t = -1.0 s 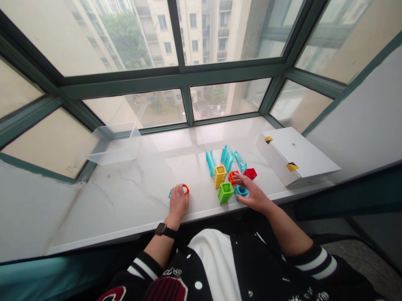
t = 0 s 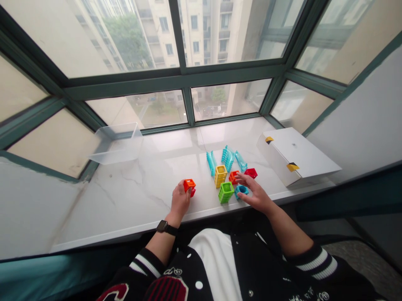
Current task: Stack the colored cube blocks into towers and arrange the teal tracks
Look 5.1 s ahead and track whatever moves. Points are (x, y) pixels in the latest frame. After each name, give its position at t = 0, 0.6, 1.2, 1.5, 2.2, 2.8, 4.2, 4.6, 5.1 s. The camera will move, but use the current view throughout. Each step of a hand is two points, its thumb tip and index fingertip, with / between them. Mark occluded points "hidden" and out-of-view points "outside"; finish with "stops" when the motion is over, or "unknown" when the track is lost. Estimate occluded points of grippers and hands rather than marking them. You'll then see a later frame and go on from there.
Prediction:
orange cube block: (189, 185) (188, 186) (189, 193) (190, 197) (194, 184) (208, 184) (241, 173) (237, 173) (237, 173)
left hand: (189, 188)/(185, 181) (188, 187)/(185, 182) (192, 195)/(192, 184) (192, 202)/(189, 189) (193, 198)/(190, 188) (206, 196)/(202, 180) (203, 193)/(203, 182) (188, 197)/(186, 187) (187, 198)/(185, 189)
right hand: (239, 193)/(237, 174) (221, 195)/(215, 182) (196, 197)/(188, 184) (198, 200)/(189, 186) (196, 194)/(194, 176) (212, 194)/(208, 174) (238, 178)/(242, 165) (236, 178)/(238, 166) (235, 179)/(237, 165)

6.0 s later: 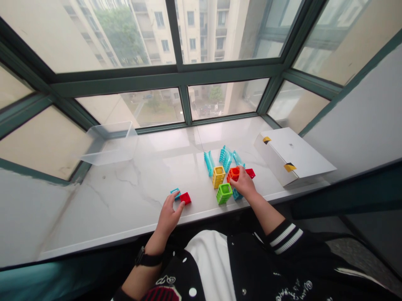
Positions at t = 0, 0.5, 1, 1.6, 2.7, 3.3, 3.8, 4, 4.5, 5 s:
red cube block: (185, 198) (185, 198) (187, 199) (191, 198) (196, 190) (202, 188) (223, 177) (243, 172) (264, 169) (255, 169)
left hand: (182, 202)/(180, 193) (180, 204)/(179, 194) (186, 203)/(187, 193) (188, 200)/(188, 195) (192, 189)/(196, 180) (202, 192)/(199, 184) (196, 191)/(195, 184) (188, 194)/(186, 187) (178, 199)/(180, 190) (178, 199)/(181, 191)
right hand: (231, 179)/(236, 168) (232, 180)/(236, 164) (244, 179)/(252, 161) (245, 178)/(252, 163) (200, 200)/(197, 183) (206, 196)/(203, 175) (220, 184)/(224, 165) (238, 178)/(243, 161) (257, 174)/(266, 162) (250, 173)/(256, 163)

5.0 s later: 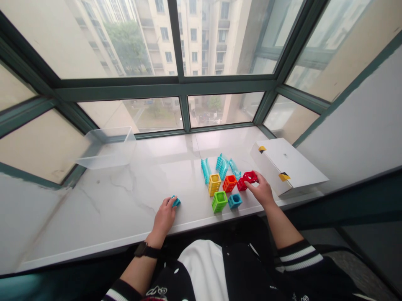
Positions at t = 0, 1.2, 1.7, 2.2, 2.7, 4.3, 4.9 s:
blue cube block: (176, 201) (175, 201) (171, 200) (181, 195) (189, 193) (249, 190) (239, 196)
left hand: (173, 206)/(177, 198) (174, 206)/(177, 197) (173, 202)/(168, 195) (180, 199)/(176, 187) (189, 204)/(183, 189) (183, 218)/(180, 202) (182, 218)/(179, 204)
right hand: (246, 181)/(252, 171) (242, 184)/(248, 175) (246, 192)/(250, 181) (263, 185)/(269, 174) (208, 199)/(207, 179) (246, 197)/(252, 179) (236, 202)/(239, 187)

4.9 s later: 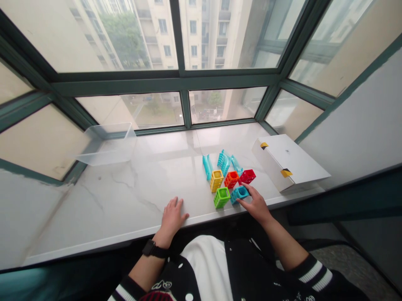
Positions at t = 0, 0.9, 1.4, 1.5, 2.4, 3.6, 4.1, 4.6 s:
left hand: (184, 214)/(181, 200) (184, 213)/(182, 200) (184, 214)/(182, 200) (184, 214)/(182, 201) (178, 206)/(179, 200) stops
right hand: (239, 198)/(241, 184) (234, 199)/(238, 192) (234, 199)/(238, 191) (234, 199)/(238, 191) (251, 196)/(250, 192) (252, 179)/(253, 172) (247, 178)/(246, 172) (253, 192)/(253, 191)

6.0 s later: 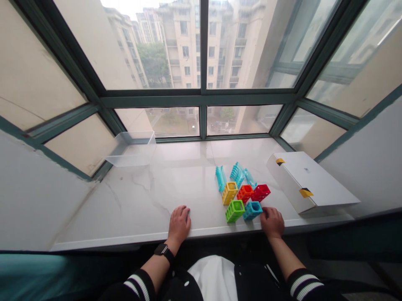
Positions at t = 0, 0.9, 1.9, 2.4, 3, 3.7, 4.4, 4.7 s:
green cube block: (237, 207) (237, 207) (215, 213) hidden hidden hidden (210, 205) (212, 204)
green cube block: (235, 212) (235, 212) (208, 213) (202, 215) (206, 212) (203, 213) (188, 219) (193, 218)
green cube block: (232, 216) (232, 216) (198, 214) (195, 216) (189, 191) (193, 190) stops
green cube block: (230, 219) (230, 219) (189, 214) hidden hidden (172, 206) stops
left hand: (187, 216)/(190, 211) (187, 216)/(191, 211) (193, 223)/(191, 206) (196, 221)/(196, 212) (192, 195)/(193, 186) (202, 218)/(204, 206) (187, 224)/(190, 213) (193, 221)/(195, 212)
right hand: (265, 212)/(262, 211) (253, 207)/(247, 198) (215, 220)/(211, 215) (205, 222)/(201, 212) (209, 218)/(208, 207) (206, 217)/(203, 206) (208, 208)/(204, 199) (249, 200)/(244, 195)

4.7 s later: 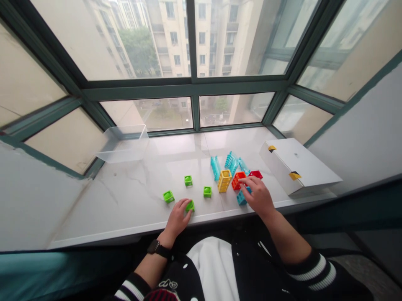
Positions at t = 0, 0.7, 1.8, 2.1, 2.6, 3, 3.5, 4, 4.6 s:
blue cube block: (246, 191) (225, 200) (204, 205) stops
blue cube block: (242, 196) (216, 204) (190, 192) stops
blue cube block: (240, 201) (206, 207) hidden hidden hidden (168, 182) stops
yellow cube block: (225, 176) (225, 176) (225, 176) (225, 176) (224, 175) (230, 178) (227, 179) (198, 180) (195, 178)
yellow cube block: (223, 186) (223, 186) (223, 186) (223, 186) (222, 186) (226, 188) (216, 182) (174, 193) (176, 205)
left hand: (190, 210)/(192, 201) (209, 212)/(208, 195) (185, 195)/(188, 183) (173, 182)/(173, 182) (176, 177)/(173, 176) (197, 178)/(195, 170) (216, 189)/(214, 178) (173, 197)/(169, 190) (174, 209)/(171, 200)
right hand: (242, 185)/(237, 181) (226, 205)/(223, 194) (205, 211)/(204, 200) (210, 206)/(209, 198) (225, 181)/(223, 168) (233, 181)/(228, 173) (230, 185)/(228, 174) (199, 186)/(201, 180) (200, 190)/(197, 184)

